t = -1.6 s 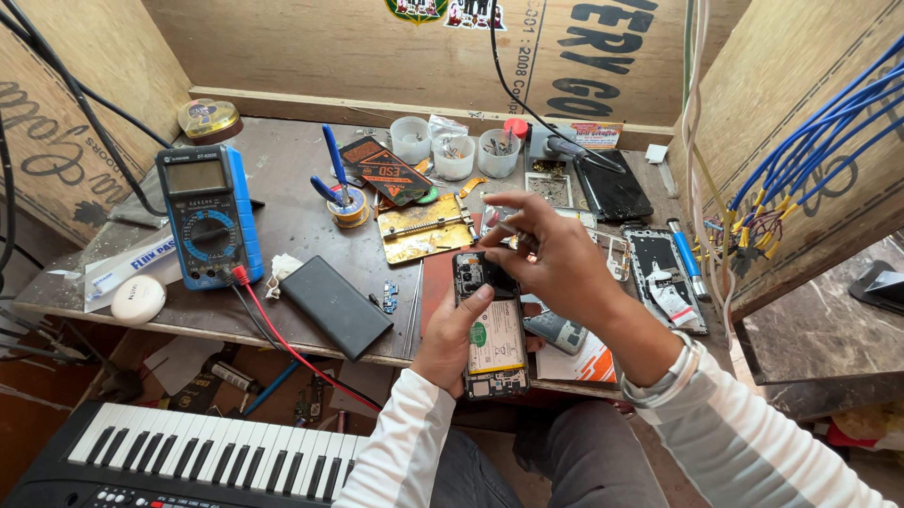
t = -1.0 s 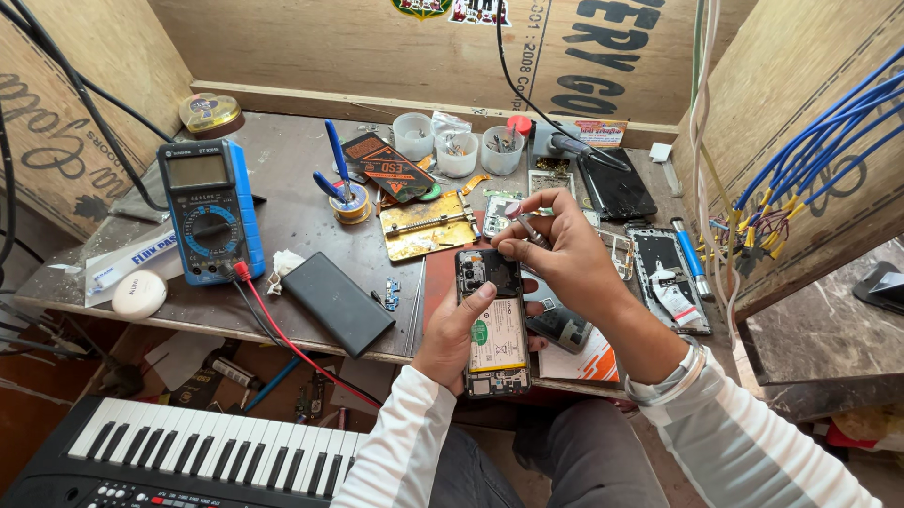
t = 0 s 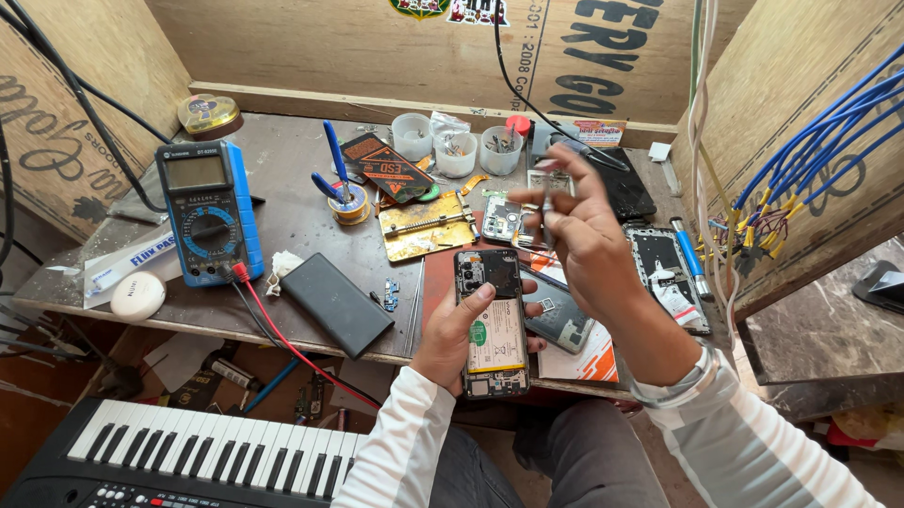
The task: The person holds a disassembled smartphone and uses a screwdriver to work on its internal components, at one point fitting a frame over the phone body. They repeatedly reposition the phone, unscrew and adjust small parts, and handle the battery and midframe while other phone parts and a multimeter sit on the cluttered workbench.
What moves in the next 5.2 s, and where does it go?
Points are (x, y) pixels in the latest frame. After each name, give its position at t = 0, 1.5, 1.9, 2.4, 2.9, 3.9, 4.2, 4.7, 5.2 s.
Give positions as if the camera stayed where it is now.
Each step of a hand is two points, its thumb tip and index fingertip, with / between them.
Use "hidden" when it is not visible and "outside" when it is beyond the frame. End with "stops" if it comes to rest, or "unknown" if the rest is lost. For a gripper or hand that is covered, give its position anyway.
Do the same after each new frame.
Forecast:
silver precision screwdriver with pink cap: (547, 209) (513, 229) (520, 214) (519, 217) (527, 257) (521, 284) (506, 294) (518, 278) (530, 292)
left hand: (487, 285)/(511, 263) (487, 287)/(505, 260) (486, 287)/(503, 260) (485, 284)/(507, 265) (466, 275)/(501, 260) (469, 292)/(505, 275) (475, 299)/(500, 270) (474, 307)/(501, 260) (473, 291)/(496, 283)
right hand: (550, 214)/(550, 151) (515, 225)/(525, 198) (516, 229)/(537, 191) (516, 229)/(537, 189) (527, 283)/(516, 233) (504, 300)/(493, 265) (505, 311)/(481, 263) (502, 293)/(486, 263) (500, 313)/(505, 278)

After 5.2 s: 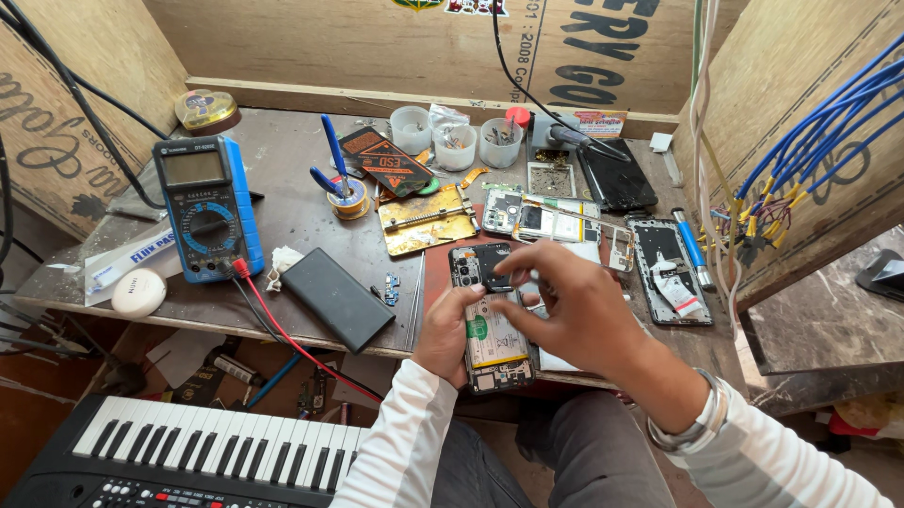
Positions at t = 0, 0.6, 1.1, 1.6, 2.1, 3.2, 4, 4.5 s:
opened smartphone with exposed battery and green sticker: (490, 319) (492, 320) (496, 321) (492, 320) (487, 318) (469, 316) (483, 318) (482, 318)
silver precision screwdriver with pink cap: (531, 285) (514, 290) (501, 294) (517, 288) (534, 333) (516, 276) (543, 249) (539, 248)
left hand: (474, 284)/(498, 277) (464, 275)/(498, 282) (477, 282)/(502, 275) (470, 290)/(499, 267) (482, 291)/(511, 270) (454, 297)/(491, 261) (471, 299)/(502, 264) (471, 297)/(500, 252)
right hand: (501, 307)/(506, 271) (517, 302)/(480, 282) (529, 318)/(509, 284) (498, 315)/(511, 279) (534, 337)/(503, 321) (498, 288)/(501, 264) (507, 263)/(540, 232) (518, 255)/(533, 235)

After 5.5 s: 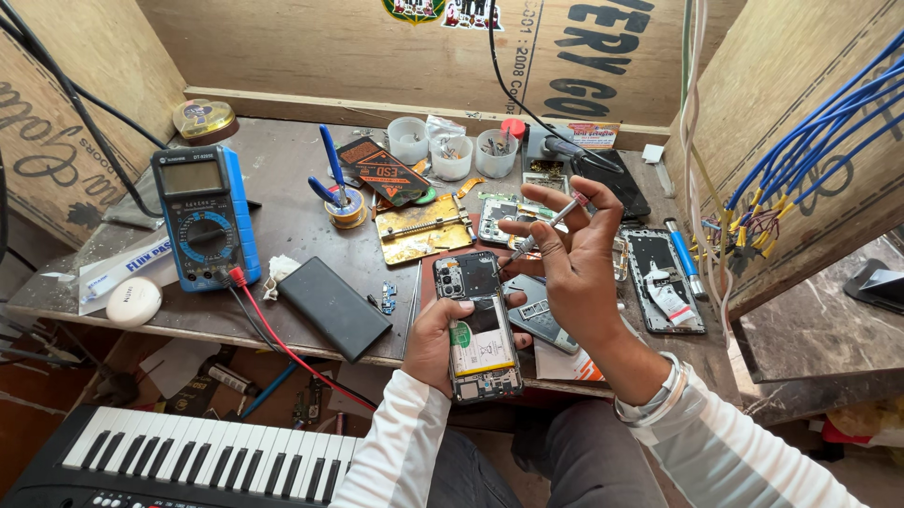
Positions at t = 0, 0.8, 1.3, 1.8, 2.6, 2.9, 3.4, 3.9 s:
silver precision screwdriver with pink cap: (544, 230) (515, 246) (516, 245) (542, 273) (537, 270) (518, 261) (504, 261) (525, 232)
left hand: (465, 307)/(490, 257) (468, 309)/(493, 257) (469, 311)/(495, 258) (444, 308)/(469, 253) (442, 307)/(465, 254) (446, 308)/(472, 254) (470, 308)/(490, 255) (480, 307)/(501, 269)
right hand: (539, 224)/(569, 185) (513, 241)/(519, 215) (520, 228)/(527, 200) (538, 301)/(514, 255) (532, 293)/(512, 261) (516, 279)/(504, 243) (518, 287)/(494, 248) (508, 254)/(534, 215)

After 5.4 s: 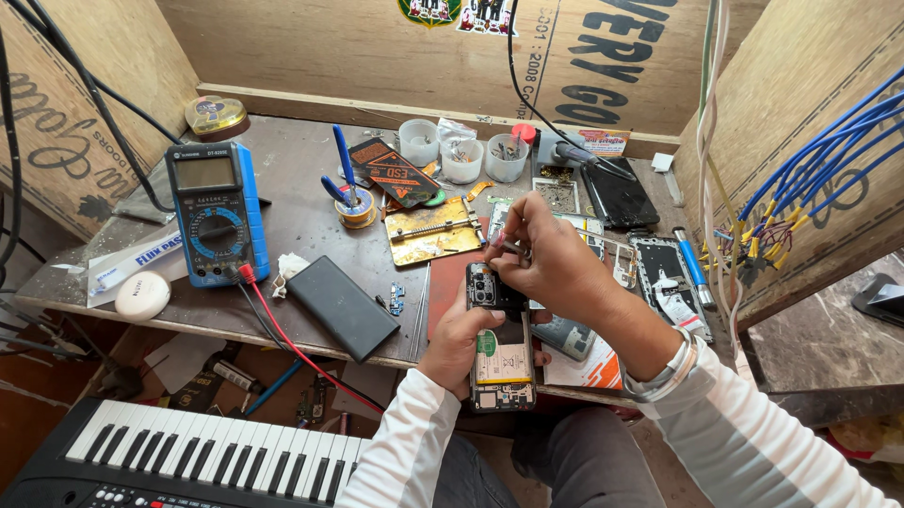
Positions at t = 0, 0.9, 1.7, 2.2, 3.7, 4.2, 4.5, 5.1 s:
opened smartphone with exposed battery and green sticker: (500, 337) (495, 335) (495, 336) (494, 337) (493, 336) (472, 327) (472, 328) (485, 331)
silver precision screwdriver with pink cap: (510, 248) (536, 226) (527, 216) (514, 220) (500, 236) (574, 196) (552, 286) (549, 283)
left hand: (497, 317)/(505, 261) (489, 310)/(510, 262) (484, 313)/(508, 279) (484, 314)/(504, 264) (485, 317)/(506, 267) (456, 308)/(474, 255) (453, 301)/(474, 251) (420, 273)/(488, 251)
right hand: (497, 258)/(514, 231) (530, 218)/(522, 164) (521, 218)/(557, 167) (499, 229)/(533, 179) (499, 212)/(517, 197) (572, 210)/(575, 146) (551, 308)/(533, 269) (550, 309)/(552, 260)

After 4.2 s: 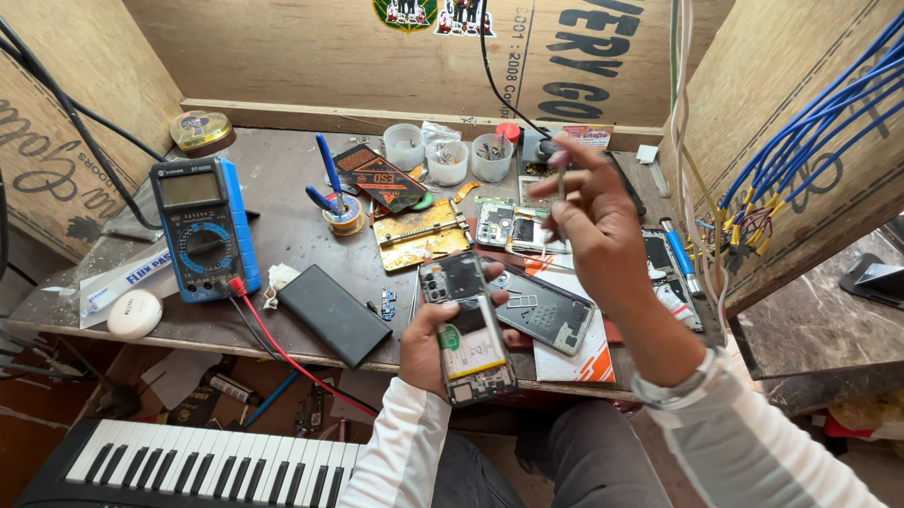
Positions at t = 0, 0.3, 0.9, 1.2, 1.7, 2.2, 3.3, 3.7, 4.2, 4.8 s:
opened smartphone with exposed battery and green sticker: (466, 327) (467, 328) (479, 331) stops
silver precision screwdriver with pink cap: (559, 192) (544, 283) (541, 280) (553, 259) (498, 288) (503, 261) (520, 247) stops
left hand: (449, 309)/(466, 256) (446, 303)/(465, 252) (411, 277)/(478, 251) (407, 275)/(486, 251) (412, 276)/(491, 259) (414, 271)/(500, 257) (418, 271)/(483, 254) stops
right hand: (558, 206)/(558, 143) (544, 304)/(525, 267) (544, 305)/(543, 256) (532, 280)/(565, 243) (489, 299)/(516, 267) (498, 273)/(505, 249) (508, 260)/(541, 203) (502, 263)/(536, 205) stops

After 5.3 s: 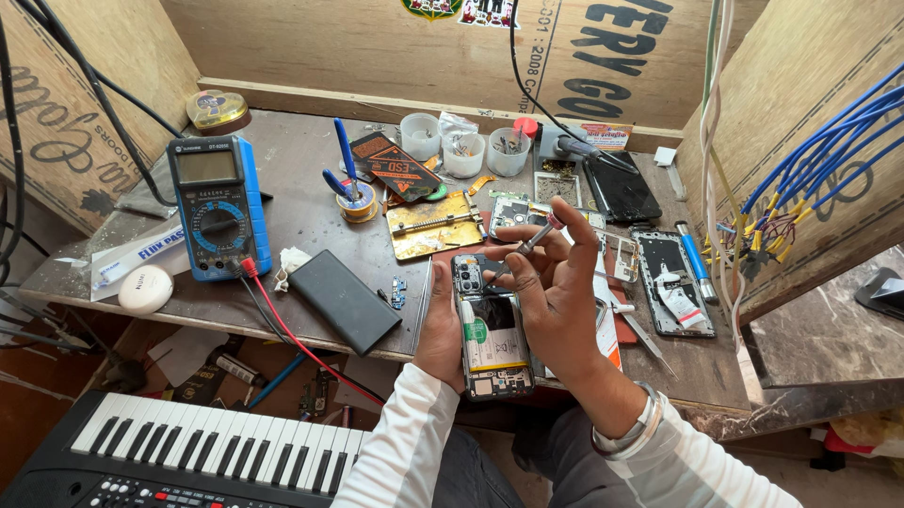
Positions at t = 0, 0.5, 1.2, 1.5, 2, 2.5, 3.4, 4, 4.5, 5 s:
silver precision screwdriver with pink cap: (531, 244) (534, 257) (483, 279) (512, 265) (504, 272) (502, 277) (525, 244) (518, 249) (516, 243) (548, 250)
left hand: (432, 266)/(486, 274) (432, 261)/(506, 257) (439, 263)/(492, 262) (441, 263)/(499, 253) (442, 265)/(499, 257) (439, 261)/(495, 253) (435, 258)/(495, 246) (429, 261)/(505, 251) stops
right hand: (515, 258)/(553, 203) (517, 269)/(517, 203) (488, 295)/(491, 243) (498, 288)/(529, 249) (495, 294)/(520, 260) (498, 292)/(516, 260) (511, 263)/(548, 198) (512, 253)/(525, 235) (513, 246)/(527, 220) (562, 223)/(570, 193)

